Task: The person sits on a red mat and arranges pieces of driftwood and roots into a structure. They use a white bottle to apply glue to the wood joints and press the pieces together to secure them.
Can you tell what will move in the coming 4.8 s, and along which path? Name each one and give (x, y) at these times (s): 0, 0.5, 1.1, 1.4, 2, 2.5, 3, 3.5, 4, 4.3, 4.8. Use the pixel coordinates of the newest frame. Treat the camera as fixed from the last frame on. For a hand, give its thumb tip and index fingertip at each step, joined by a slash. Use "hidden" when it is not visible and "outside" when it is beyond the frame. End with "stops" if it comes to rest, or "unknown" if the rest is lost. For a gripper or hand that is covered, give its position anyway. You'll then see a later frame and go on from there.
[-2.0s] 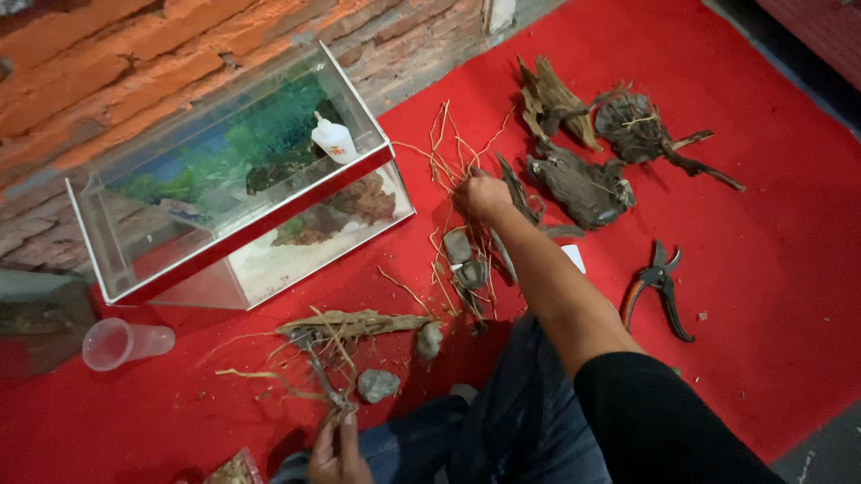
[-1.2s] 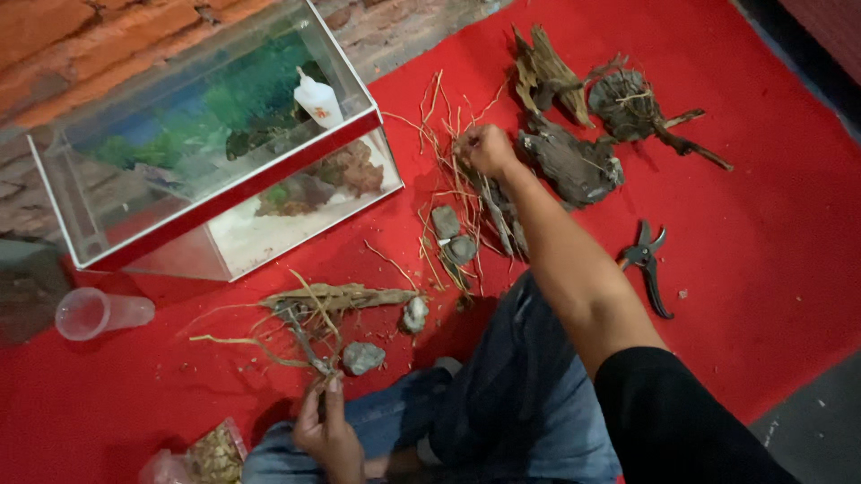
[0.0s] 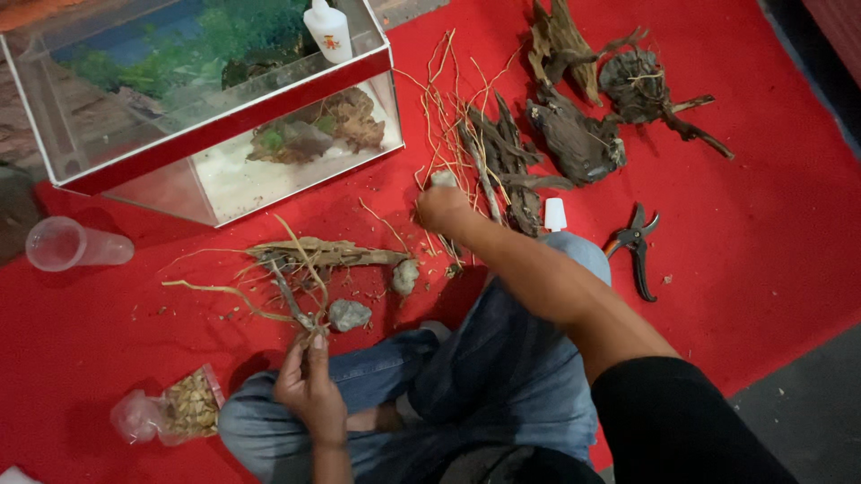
branched driftwood piece with root prongs: (308, 323) (305, 326) (306, 328) (315, 310) (313, 281) (311, 284) (313, 288) (309, 290) (321, 291) stops
short thin root sliver: hidden hidden (419, 170) (395, 165) (332, 223) (321, 227) (328, 235) (339, 228) (342, 191) (328, 193) (326, 197)
left hand: (317, 339)/(320, 332) (313, 342)/(315, 335) (312, 345)/(315, 336) (322, 332)/(322, 318) (326, 304)/(319, 292) (321, 307)/(314, 295) (325, 307)/(318, 297) (320, 309)/(313, 298) (330, 315)/(331, 300) stops
right hand: (410, 216)/(427, 211) (406, 209)/(434, 200) (409, 184)/(406, 184) (394, 174)/(397, 180) (342, 242)/(341, 241) (333, 246)/(334, 243) (342, 264)/(339, 252) (354, 256)/(345, 246) (347, 223)/(341, 217) (335, 230)/(329, 220) (336, 235)/(329, 227)

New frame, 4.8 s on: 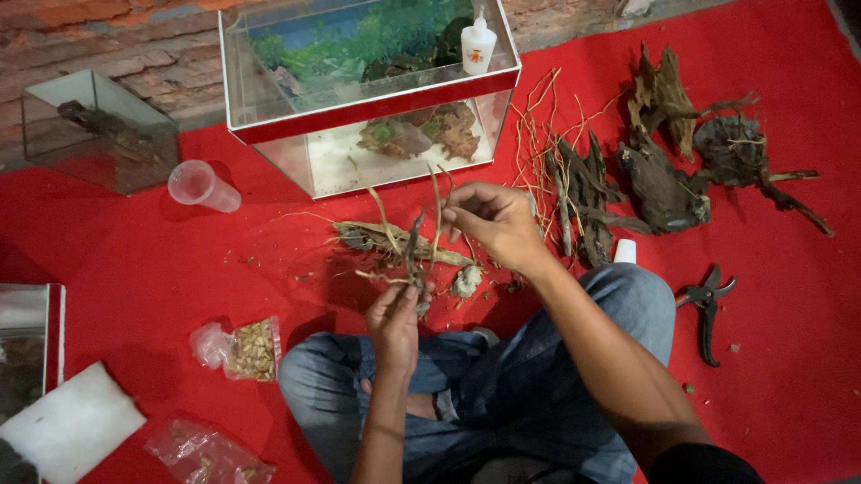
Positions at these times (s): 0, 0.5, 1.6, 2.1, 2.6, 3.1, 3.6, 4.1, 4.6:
branched driftwood piece with root prongs: (413, 269) (415, 269) (421, 269) (397, 263) (395, 255) (381, 273) (392, 273) (391, 262) (406, 260)
thin pale root twig: hidden hidden hidden hidden hidden hidden (475, 236) (472, 203) (495, 219)
left hand: (415, 291)/(419, 281) (417, 290)/(421, 279) (425, 286)/(427, 279) (398, 277)/(402, 271) (405, 274)/(403, 266) (389, 295)/(389, 287) (397, 289)/(398, 278) (402, 281)/(402, 272) (408, 279)/(415, 270)
right hand: (448, 215)/(444, 207) (445, 216)/(441, 206) (442, 210)/(440, 202) (471, 214)/(466, 215) (485, 239)/(497, 238) (471, 251)/(480, 249) (468, 254)/(479, 253) (457, 224)/(457, 225) (481, 251)/(487, 248)

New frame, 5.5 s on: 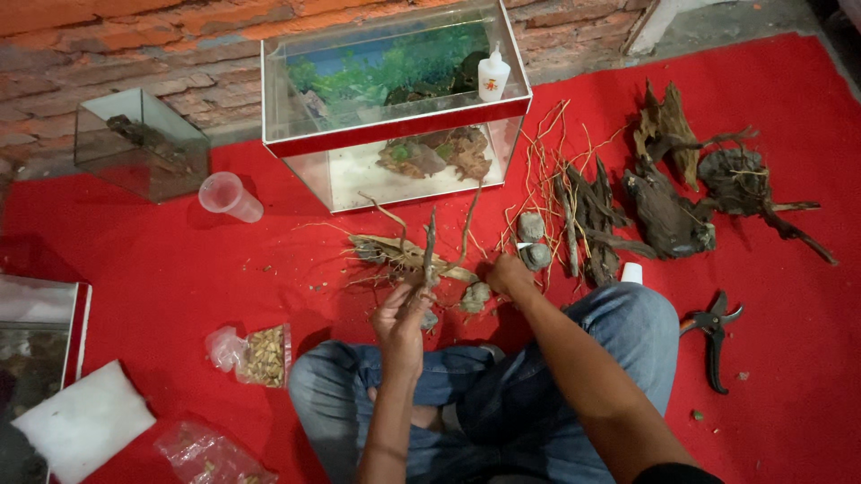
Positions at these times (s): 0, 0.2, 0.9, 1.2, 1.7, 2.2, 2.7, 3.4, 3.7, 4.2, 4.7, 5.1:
branched driftwood piece with root prongs: (426, 270) (427, 269) (407, 277) (398, 275) (421, 273) (421, 273) (423, 256) (425, 250) (426, 250) (420, 251) (390, 253) (369, 268)
long wavy tan root: (475, 242) (475, 242) (467, 243) (463, 219) (523, 162) (514, 172) (515, 174) (510, 182) (506, 195) (483, 170) (469, 188) (456, 208)
left hand: (430, 289)/(426, 274) (429, 288)/(424, 272) (411, 296)/(411, 287) (403, 298)/(406, 288) (424, 294)/(427, 281) (425, 289)/(428, 284) (428, 273)/(429, 263) (428, 264)/(431, 255) (427, 265)/(430, 255) (424, 272)/(427, 263) (397, 275)/(399, 268) (385, 283)/(393, 273)
right hand: (491, 275)/(501, 275) (490, 276)/(499, 277) (484, 270)/(494, 266) (456, 264)/(451, 257) (463, 218)/(458, 210) (456, 221)/(452, 211) (454, 246)/(454, 237) (454, 249)/(456, 245) (451, 254)/(456, 253) (466, 239)/(469, 216) (454, 261)/(451, 245) (454, 260)/(453, 235)

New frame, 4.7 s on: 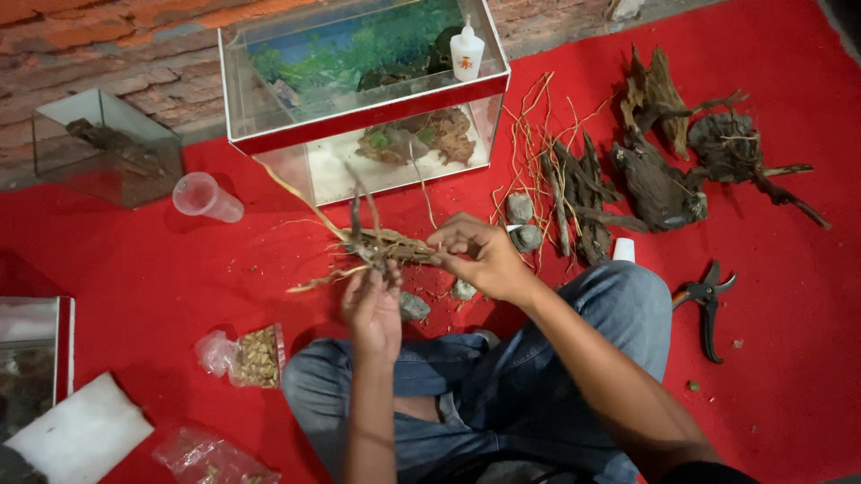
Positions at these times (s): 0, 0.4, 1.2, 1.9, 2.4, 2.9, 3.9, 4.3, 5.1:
branched driftwood piece with root prongs: (369, 253) (348, 270) (380, 286) (376, 262) (380, 261) (393, 258) (410, 242) (415, 241) (403, 239)
long wavy tan root: (425, 195) (419, 213) (386, 280) (409, 278) (414, 274) (417, 274) hidden hidden (444, 229)
left hand: (378, 275)/(380, 267) (365, 284)/(373, 273) (394, 292)/(402, 281) (388, 270)/(397, 254) (388, 268)/(391, 251) (399, 266)/(401, 257) (417, 255)/(423, 243) (424, 254)/(424, 243) (411, 257)/(413, 244)
right hand: (435, 257)/(430, 240) (436, 255)/(433, 229) (418, 324)/(411, 317) (430, 283)/(422, 287) (432, 280)/(427, 284) (435, 283)/(430, 286) (680, 297)/(725, 310) (632, 215)/(637, 208) (469, 244)/(466, 239)

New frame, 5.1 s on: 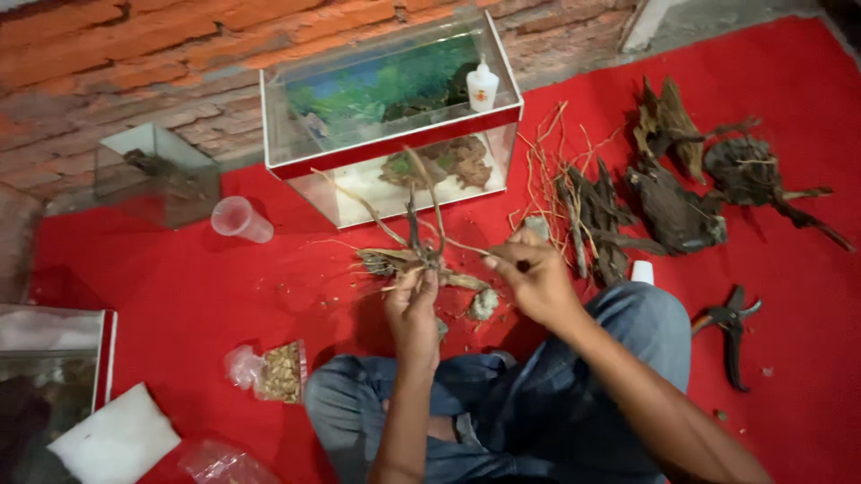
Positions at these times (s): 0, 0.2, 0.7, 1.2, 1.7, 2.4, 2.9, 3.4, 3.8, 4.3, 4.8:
branched driftwood piece with root prongs: (425, 255) (418, 260) (431, 276) (429, 303) (435, 288) (441, 280) (440, 276) (448, 274) (447, 275) (445, 280) (436, 266)
long wavy tan root: (464, 246) (456, 213) (464, 204) (489, 212) (470, 215) (465, 205) (473, 207) (463, 202) (454, 205) (475, 212) (488, 220)
left hand: (432, 272)/(434, 260) (426, 275)/(432, 270) (428, 294)/(433, 281) (421, 319)/(443, 311) (433, 303)/(446, 280) (443, 296)/(454, 282) (440, 301)/(449, 286) (444, 291)/(457, 284) (447, 294)/(457, 290) (444, 291)/(455, 284) (436, 285)/(445, 276)
right hand: (488, 260)/(485, 256) (494, 252)/(485, 245) (471, 272)/(469, 264) (450, 289)/(449, 278) (445, 286)/(447, 277) (439, 278)/(447, 262) (444, 278)/(451, 264) (446, 270)/(454, 260) (444, 269)/(451, 260) (451, 265)/(457, 256) (453, 276)/(464, 268)

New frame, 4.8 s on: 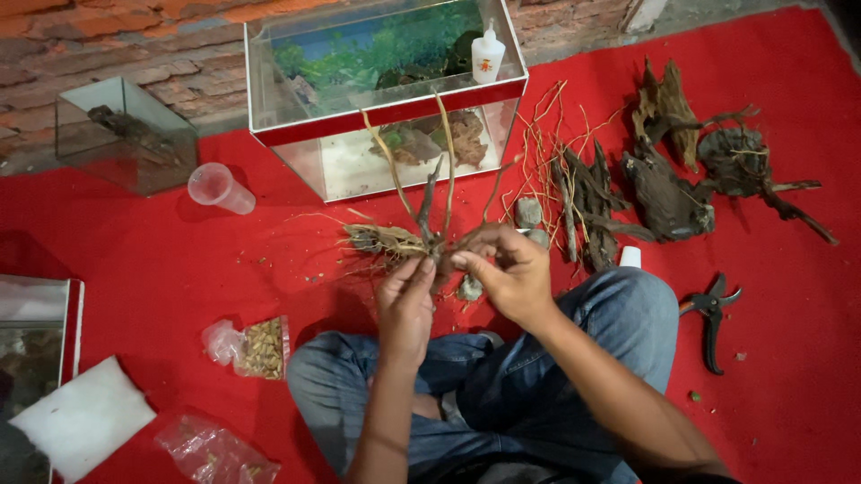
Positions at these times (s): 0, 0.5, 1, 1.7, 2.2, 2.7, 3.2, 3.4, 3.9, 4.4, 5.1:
long wavy tan root: (491, 198) (501, 196) (520, 182) (475, 196) (498, 193) (514, 186) (499, 197) (493, 201) (480, 210) (468, 207) (464, 209)
left hand: (432, 264)/(441, 255) (437, 259)/(433, 243) (435, 261)/(423, 245) (444, 264)/(424, 259) (448, 262)/(426, 257) (435, 268)/(428, 270) (438, 263)/(426, 261) (440, 266)/(415, 243) (447, 269)/(434, 254) (444, 267)/(432, 256) (435, 272)/(425, 258)
right hand: (452, 255)/(463, 248) (457, 250)/(464, 243) (481, 236)/(487, 228) (446, 258)/(455, 256) (452, 256)/(459, 251) (441, 262)/(445, 249) (442, 257)/(449, 243) (446, 257)/(450, 244) (450, 255)/(454, 249) (446, 251)/(447, 248) (445, 259)/(443, 254)

